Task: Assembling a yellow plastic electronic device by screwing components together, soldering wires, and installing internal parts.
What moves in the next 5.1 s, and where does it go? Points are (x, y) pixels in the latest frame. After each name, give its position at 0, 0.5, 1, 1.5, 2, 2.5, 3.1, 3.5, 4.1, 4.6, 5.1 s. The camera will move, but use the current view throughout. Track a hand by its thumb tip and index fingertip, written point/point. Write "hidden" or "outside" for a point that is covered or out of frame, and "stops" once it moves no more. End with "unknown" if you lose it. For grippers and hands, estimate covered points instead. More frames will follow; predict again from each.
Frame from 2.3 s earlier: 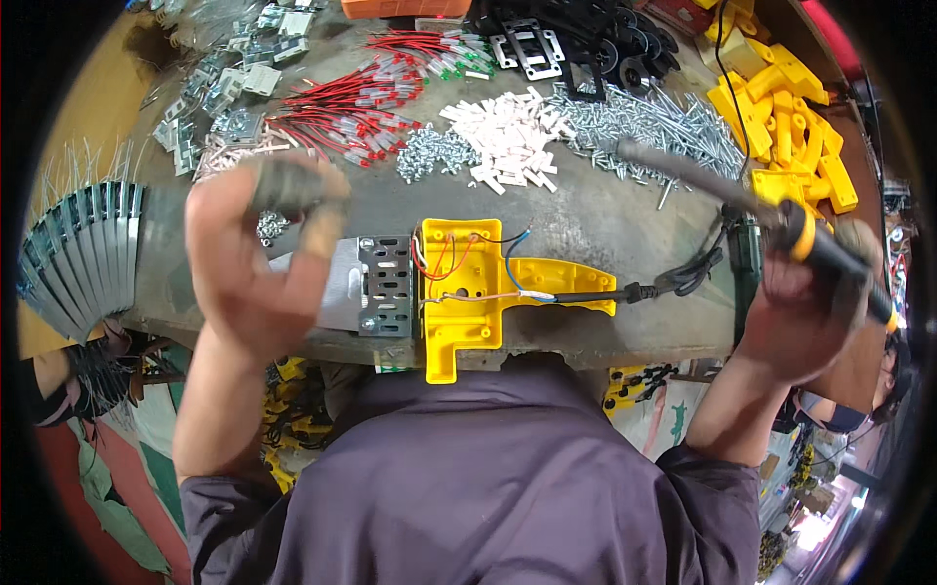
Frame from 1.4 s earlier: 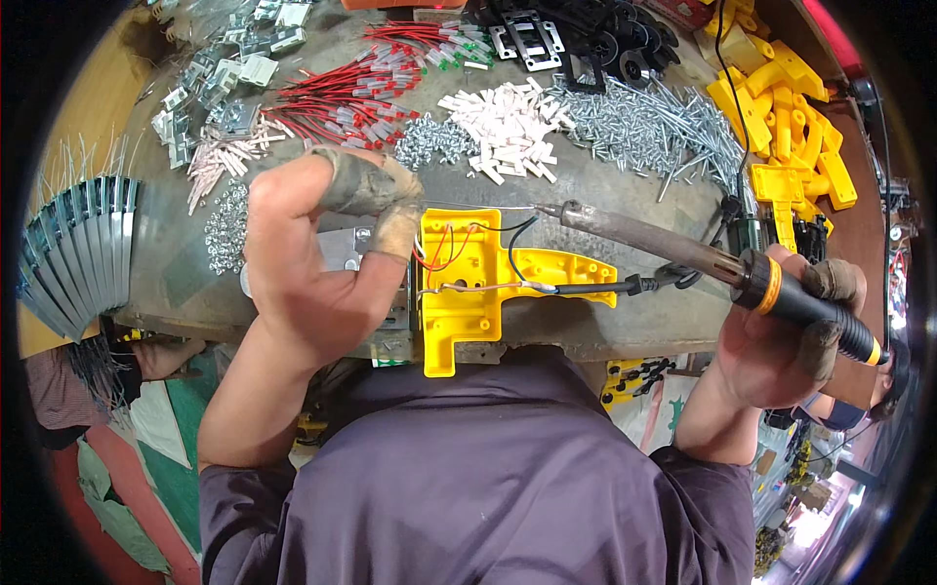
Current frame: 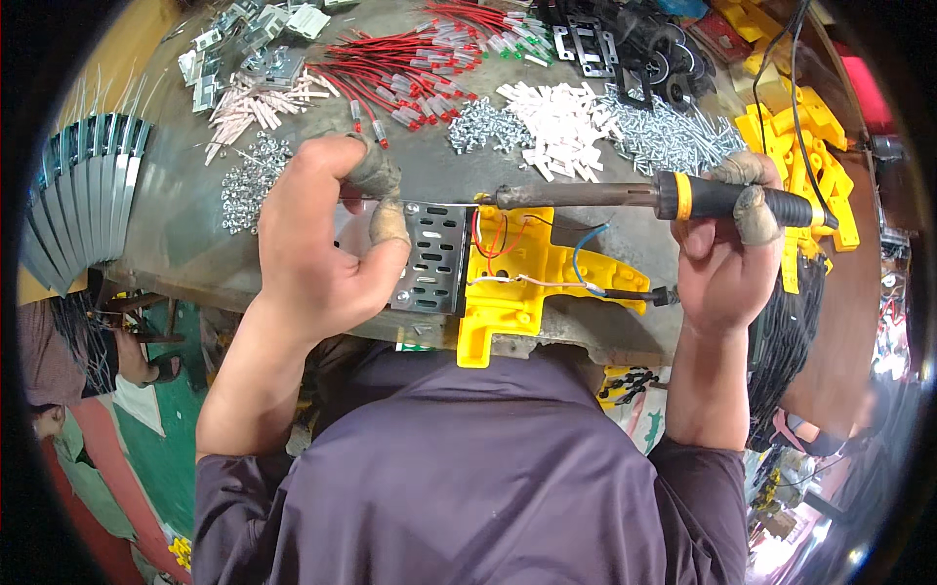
soldering iron with black and orange handle: (668, 196) (676, 196) (687, 206) (687, 206) (688, 210) (774, 373) (733, 375) (735, 410) (722, 382) (718, 371) (719, 364)
thin solder wire: (432, 203) (432, 199) (433, 201) (435, 201) (438, 200) (466, 279) (479, 249) (471, 273) (480, 248) (481, 242) (483, 239)
left hand: (382, 218)/(371, 163) (384, 212)/(379, 152) (389, 216)/(381, 156) (391, 218)/(385, 153) (397, 213)/(390, 153) (419, 289)/(402, 235) (430, 264)/(426, 218) (405, 279)/(416, 231) (429, 263)/(424, 217) (439, 264)/(437, 206) (392, 194)/(386, 140)
right hand: (749, 195)/(733, 164) (758, 201)/(737, 170) (758, 217)/(745, 185) (764, 219)/(747, 186) (764, 227)/(750, 189) (836, 421)/(844, 360) (766, 452)/(801, 384) (753, 475)/(795, 422) (735, 467)/(778, 395) (742, 451)/(770, 381) (754, 434)/(767, 380)

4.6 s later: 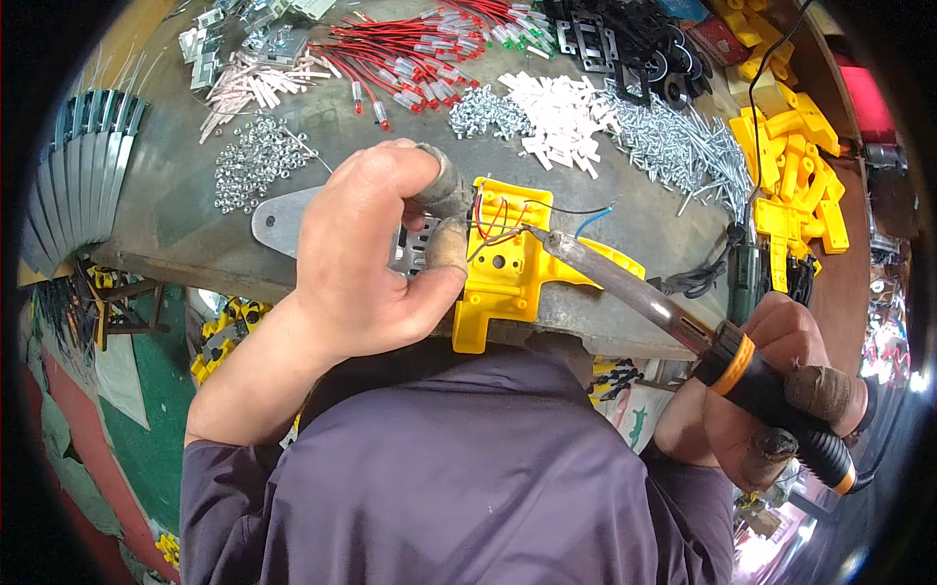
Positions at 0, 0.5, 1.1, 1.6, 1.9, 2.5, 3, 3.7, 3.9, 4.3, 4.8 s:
soldering iron with black and orange handle: (720, 355) (721, 348) (725, 341) (730, 350) (792, 272) (742, 22) (730, 4) hidden hidden hidden hidden
thin solder wire: (483, 224) (485, 221) (487, 217) hidden hidden hidden (347, 178) (347, 178) (347, 178) (347, 178) hidden
left hand: (439, 246)/(443, 184) (394, 172)/(393, 116) (432, 225)/(443, 170) (391, 177)/(404, 130) (513, 274)/(493, 206) (490, 247)/(502, 228) (493, 254)/(502, 242) (578, 291)/(605, 284) (520, 270)/(532, 244) (486, 258)/(487, 237) (433, 198)/(419, 132)
right hand: (746, 434)/(770, 366) (758, 416)/(767, 366) (771, 418)/(778, 362) (788, 435)/(783, 384) (852, 324)/(854, 283) (757, 22)/(739, 22) (669, 94)/(643, 97) (625, 274)/(628, 239) (603, 260)/(604, 235) (582, 268)/(574, 249) (571, 280)/(554, 245)

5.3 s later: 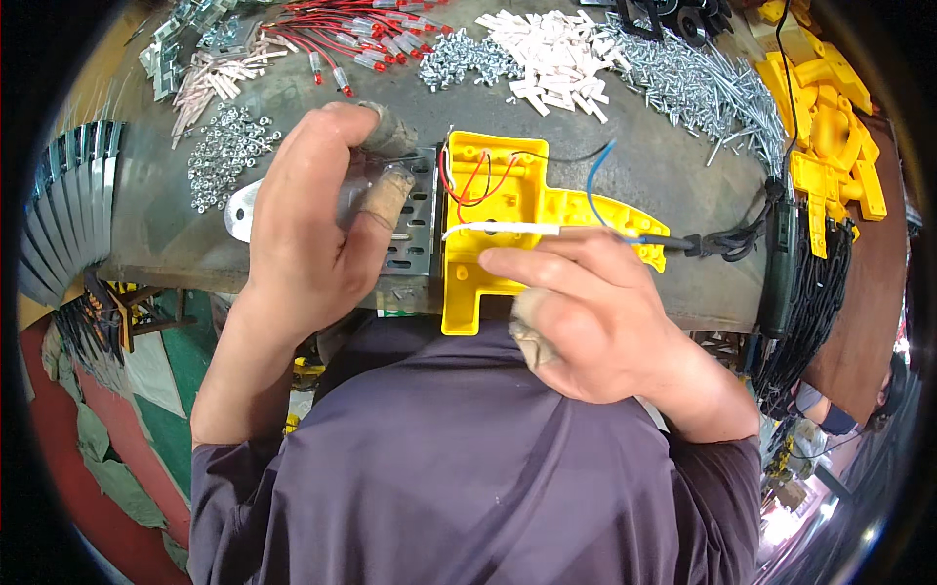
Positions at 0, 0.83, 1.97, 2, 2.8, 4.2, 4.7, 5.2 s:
yellow device housing with metal plate: (488, 216) (488, 216) (488, 216) (488, 216) (488, 216) (502, 230) (610, 315) (507, 234)
white sleeved wire: (505, 228) (526, 245) (533, 241) (533, 240) (493, 242) (493, 242) (575, 395) (501, 243)
left hand: (386, 185)/(377, 128) (390, 187)/(384, 121) (397, 189)/(389, 111) (395, 188)/(387, 111) (348, 182)/(349, 108) (341, 257)/(338, 115) (352, 380)/(231, 380) (367, 272)/(350, 177)
right hand: (526, 338)/(521, 310) (516, 329)/(502, 293) (517, 313)/(500, 261) (516, 313)/(499, 261) (505, 323)/(511, 299) (616, 250)/(633, 203) (668, 320)/(734, 296) (652, 349)/(658, 227)

